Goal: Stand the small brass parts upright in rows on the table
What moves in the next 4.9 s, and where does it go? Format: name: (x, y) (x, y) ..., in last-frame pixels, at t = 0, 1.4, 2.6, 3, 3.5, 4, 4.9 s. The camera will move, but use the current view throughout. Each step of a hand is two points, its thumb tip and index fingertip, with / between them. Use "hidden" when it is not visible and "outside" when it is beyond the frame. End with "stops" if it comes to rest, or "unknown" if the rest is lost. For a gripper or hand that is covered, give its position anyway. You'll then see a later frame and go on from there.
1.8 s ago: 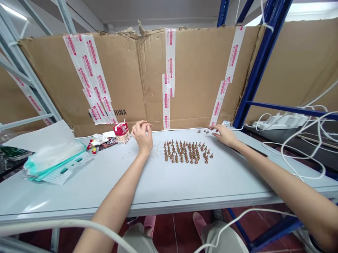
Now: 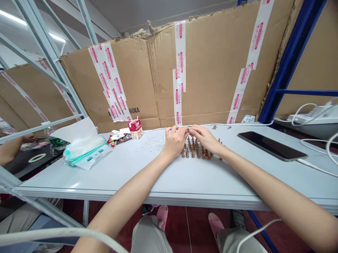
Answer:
small brass part: (188, 130) (188, 133) (189, 132) (189, 131) (187, 132) (213, 125) (223, 142)
left hand: (188, 133)/(188, 129) (191, 135)/(186, 135) (189, 133)/(186, 139) (188, 131)/(189, 137) (188, 131)/(188, 138) (171, 127)/(173, 126) (143, 134)/(145, 134)
right hand: (189, 129)/(191, 137) (190, 129)/(192, 138) (191, 129)/(192, 137) (192, 129)/(192, 136) (190, 132)/(187, 133) (210, 124)/(210, 122) (224, 141)/(226, 142)

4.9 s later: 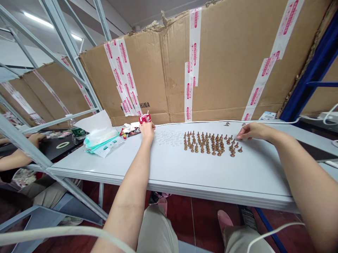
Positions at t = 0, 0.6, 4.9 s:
left hand: (153, 128)/(155, 128) (154, 131)/(156, 131) (166, 125)/(169, 125)
right hand: (238, 138)/(239, 139) (238, 138)/(238, 139) (229, 126)/(235, 126)

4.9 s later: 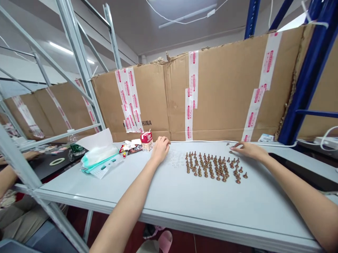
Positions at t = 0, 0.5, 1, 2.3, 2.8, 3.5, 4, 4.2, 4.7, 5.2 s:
small brass part: (231, 151) (222, 142) (197, 152) (196, 152) (196, 152) (197, 152) (197, 152) (200, 154) stops
left hand: (167, 144)/(170, 145) (174, 146)/(177, 146) (196, 154)/(195, 151) (198, 154)/(193, 157) (197, 154)/(193, 156) (199, 157)/(193, 156) (198, 156)/(194, 155) (199, 157)/(197, 158) (200, 153)/(195, 165) (201, 151)/(200, 161)
right hand: (230, 148)/(235, 148) (222, 143)/(221, 144) (199, 152)/(199, 152) (199, 151)/(204, 160) (198, 152)/(203, 160) (199, 151)/(203, 159) (200, 152)/(202, 158) (202, 156)/(202, 159) (202, 157)/(203, 160) (203, 155)/(204, 158)

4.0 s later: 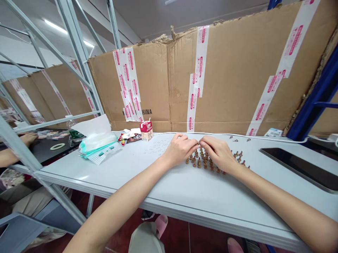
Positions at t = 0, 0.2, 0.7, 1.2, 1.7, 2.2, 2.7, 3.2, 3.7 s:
small brass part: (199, 143) (201, 145) (202, 146) (203, 144) (199, 142) (218, 135) (232, 137) (238, 141) (244, 154)
left hand: (199, 146)/(195, 146) (200, 147)/(198, 148) (202, 143)/(195, 156) (203, 141)/(201, 151) (201, 140)/(195, 151) (173, 134)/(172, 134) (153, 139)/(154, 138) (152, 140)/(152, 140) (153, 137)/(153, 138)
right hand: (202, 143)/(204, 149) (203, 146)/(204, 150) (204, 148)/(204, 151) (205, 146)/(206, 149) (203, 147)/(200, 143) (218, 134)/(217, 134) (231, 132)/(232, 133) (237, 138)/(239, 139) (239, 141)/(245, 147)

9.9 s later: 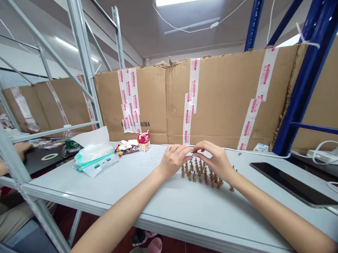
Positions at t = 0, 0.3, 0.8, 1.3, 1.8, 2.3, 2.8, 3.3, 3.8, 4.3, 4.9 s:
left hand: (191, 157)/(191, 149) (188, 159)/(192, 156) (190, 158)/(189, 155) (192, 159)/(189, 156) (192, 159)/(188, 157) (192, 160)/(188, 158) (192, 160)/(188, 157) (192, 160)/(188, 159) (192, 158)/(187, 162) (192, 157)/(192, 157) (193, 156)/(192, 165)
right hand: (196, 152)/(194, 151) (193, 158)/(194, 155) (193, 156)/(197, 166) (194, 157)/(200, 166) (194, 156)/(199, 165) (193, 157)/(199, 165) (193, 157)/(198, 164) (194, 156)/(200, 165) (193, 156)/(195, 163) (193, 156)/(195, 162) (193, 160)/(193, 156)

